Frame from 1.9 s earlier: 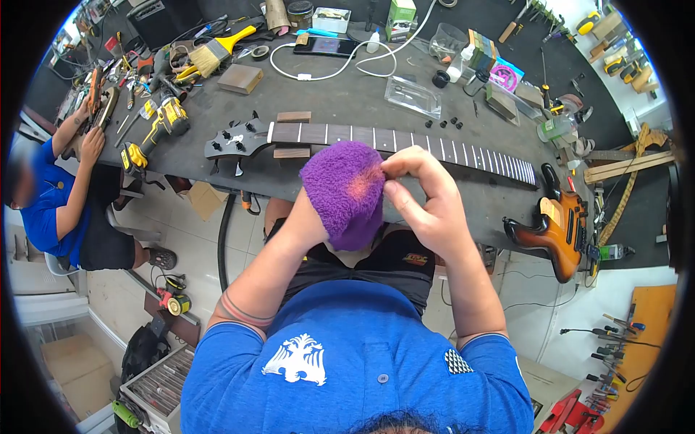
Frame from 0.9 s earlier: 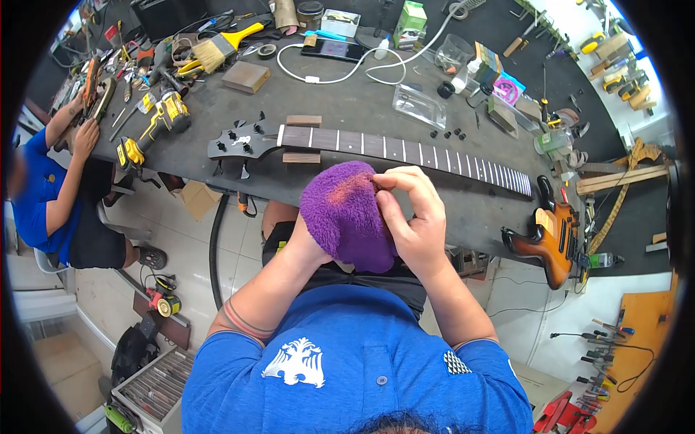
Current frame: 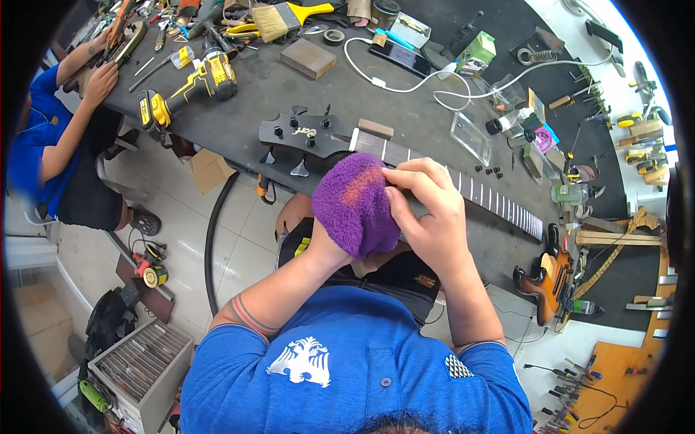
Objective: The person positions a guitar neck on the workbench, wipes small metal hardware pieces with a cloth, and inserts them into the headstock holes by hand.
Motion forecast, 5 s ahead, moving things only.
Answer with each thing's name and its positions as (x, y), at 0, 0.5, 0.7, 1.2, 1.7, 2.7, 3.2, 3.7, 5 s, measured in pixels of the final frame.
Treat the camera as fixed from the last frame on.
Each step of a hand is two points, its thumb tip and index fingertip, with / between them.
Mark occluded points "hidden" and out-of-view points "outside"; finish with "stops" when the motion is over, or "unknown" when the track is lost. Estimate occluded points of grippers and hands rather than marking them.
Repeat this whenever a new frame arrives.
purple cloth with orange stain: (354, 203) (354, 224) (353, 227) (350, 228) (374, 224) (432, 219) (447, 247) (442, 267) (434, 246)
small dark metal washer: (386, 181) (320, 111) (290, 119) hidden hidden hidden hidden hidden hidden
small dark metal washer: hidden hidden hidden hidden hidden (464, 211) (484, 234) hidden (466, 231)
left hand: (374, 199)/(378, 175) (385, 238)/(393, 201) (364, 219)/(381, 199) (382, 246)/(390, 217) (405, 261)/(408, 234) (456, 223)/(453, 209) (459, 241)/(461, 219) (459, 282)/(465, 260) (459, 244)/(458, 227)
right hand: (391, 193)/(391, 177) (334, 123)/(328, 108) (301, 120)/(296, 109) (419, 78)/(414, 68) (475, 131)/(474, 124) (469, 214)/(468, 213) (488, 237)/(484, 238) (474, 272)/(480, 270) (465, 238)/(467, 243)

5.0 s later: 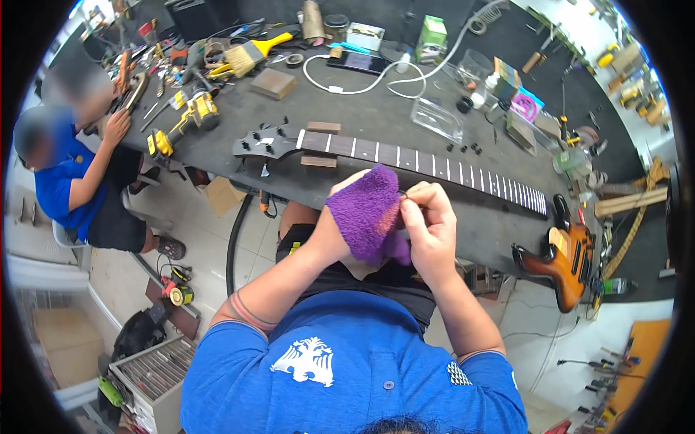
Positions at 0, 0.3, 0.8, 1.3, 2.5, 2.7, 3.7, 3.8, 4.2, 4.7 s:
purple cloth with orange stain: (368, 215) (374, 229) (386, 224) (374, 246) (359, 243) (377, 227) (346, 229) (347, 225) (311, 224) (278, 231)
small dark metal washer: (403, 196) (407, 196) (414, 196) hidden hidden hidden (382, 206) (380, 204) (322, 147) (239, 143)
left hand: (397, 210)/(391, 193) (400, 235)/(392, 222) (413, 213)/(403, 201) (393, 250)/(386, 232) (386, 235)/(373, 219) (401, 218)/(396, 205) (368, 212)/(373, 205) (363, 205)/(371, 197) (302, 211)/(319, 197) (273, 227)/(287, 200)
right hand: (403, 204)/(406, 208) (404, 228)/(409, 224) (417, 200)/(418, 203) (408, 243)/(414, 236) (398, 223)/(402, 219) (404, 207)/(405, 208) (384, 215)/(385, 200) (382, 213)/(381, 199) (324, 158)/(325, 140) (247, 146)/(241, 135)

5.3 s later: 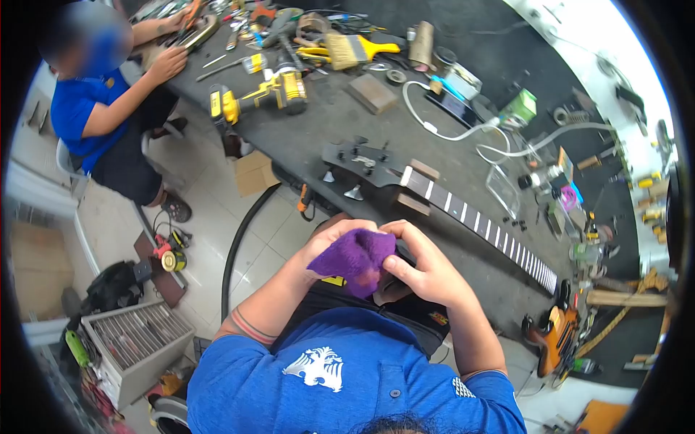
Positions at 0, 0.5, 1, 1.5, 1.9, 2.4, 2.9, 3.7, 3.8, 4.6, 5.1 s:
purple cloth with orange stain: (356, 259) (436, 304) (420, 290) (420, 284) (409, 291) (411, 296) (408, 286) (410, 296) (412, 296) (403, 285) (410, 286)
black tuner bushing: (523, 228) (523, 228) (505, 246) (466, 279) (455, 295) (460, 293) (454, 298) (461, 289) (459, 293) (453, 290) (462, 291)
left hand: (349, 245)/(375, 237) (469, 316)/(474, 284) (445, 303)/(454, 293) (451, 291)/(471, 261) (439, 301)/(449, 284) (441, 307)/(460, 290) (434, 298)/(448, 284) (442, 300)/(450, 285) (444, 292)/(454, 276) (428, 289)/(436, 273) (440, 288)/(446, 278)
right hand: (383, 259)/(383, 246) (471, 256)/(474, 240) (524, 229)/(529, 226) (465, 286)/(470, 279) (457, 299)/(463, 292) (458, 299)/(466, 290) (453, 300)/(463, 299) (461, 292)/(459, 296) (463, 294)/(462, 289) (451, 297)/(464, 296) (472, 289)/(456, 292)

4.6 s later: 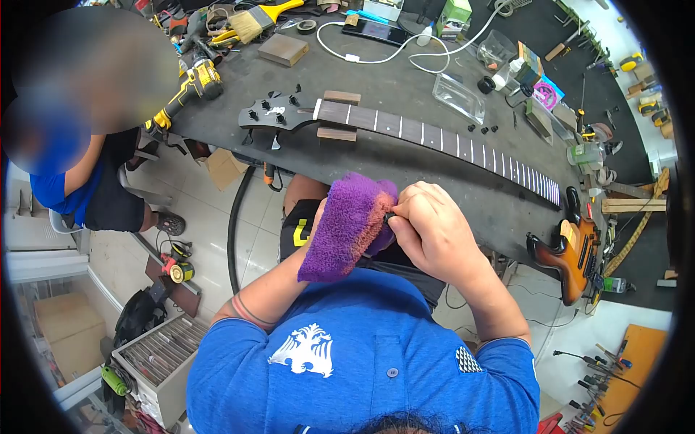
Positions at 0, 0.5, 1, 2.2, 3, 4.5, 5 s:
purple cloth with orange stain: (350, 225) (350, 222) (355, 229) (313, 209) (301, 210) (317, 214) (318, 214)
black tuner bushing: (390, 215) (405, 214) (402, 224) (348, 181) (277, 96) stops
left hand: (382, 223)/(386, 202) (386, 217)/(395, 205) (384, 224)/(386, 204) (360, 212)/(351, 174) (319, 205)/(326, 178) (332, 214)/(337, 183) unknown
right hand: (391, 223)/(407, 218) (415, 208)/(400, 217) (400, 229)/(404, 228) (354, 187)/(357, 181) (286, 96)/(278, 90) stops

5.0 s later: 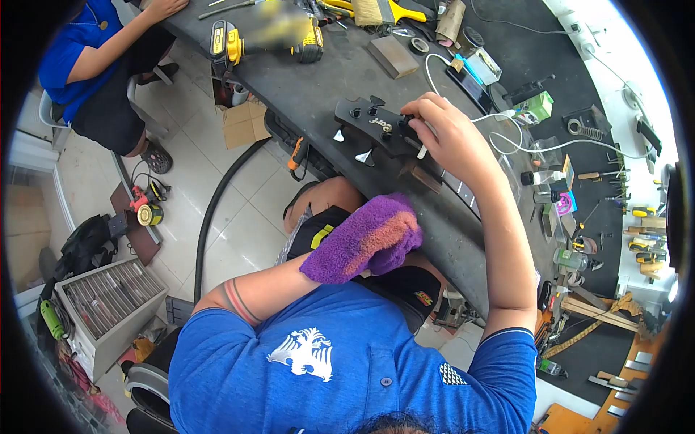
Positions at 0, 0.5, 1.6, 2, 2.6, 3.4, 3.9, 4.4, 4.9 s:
purple cloth with orange stain: (365, 238) (366, 238) (364, 244) (398, 257) (426, 257) (429, 263) (415, 265) (414, 262) (423, 264)
black tuner bushing: (515, 218) (515, 218) (515, 218) (515, 218) (501, 231) (468, 258) (467, 259) (462, 264) (460, 263)
right hand: (416, 123)/(410, 113) (414, 127)/(404, 116) (408, 125)/(411, 115) (398, 125)/(421, 132) (515, 218)/(520, 219) (470, 271)/(480, 262) (462, 272)/(472, 257) (462, 274)/(469, 264) (462, 270)/(460, 262)

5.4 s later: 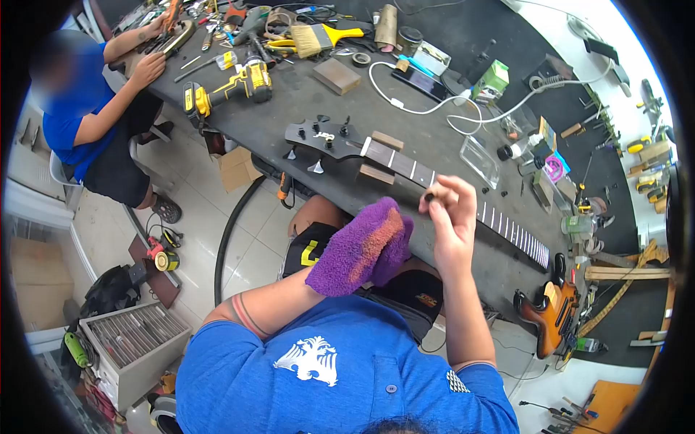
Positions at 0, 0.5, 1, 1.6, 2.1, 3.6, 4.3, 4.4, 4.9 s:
purple cloth with orange stain: (364, 247) (340, 245) (341, 243) (338, 244) (340, 245) (349, 244) (400, 258) (399, 259) (386, 260)
black tuner bushing: (429, 197) (324, 140) (319, 143) (319, 140) (322, 141) hidden hidden (330, 146) (330, 146)
black tuner bushing: (504, 193) (504, 193) (504, 193) (504, 193) (504, 193) (504, 193) (520, 198) (523, 199) (438, 246)
left hand: (388, 254)/(402, 224) (367, 252)/(370, 216) (365, 244)/(374, 212) (366, 236)/(379, 211) (369, 243)/(380, 213) (378, 237)/(384, 208) (435, 244)/(448, 241) (434, 243)/(448, 237) (419, 241)/(429, 235)
right hand: (431, 203)/(436, 192) (334, 143)/(336, 135) (331, 146)/(329, 139) (337, 143)/(322, 136) (331, 146)/(330, 137) (338, 137)/(356, 124) (516, 197)/(519, 196) (521, 202)/(523, 203) (436, 252)/(442, 245)

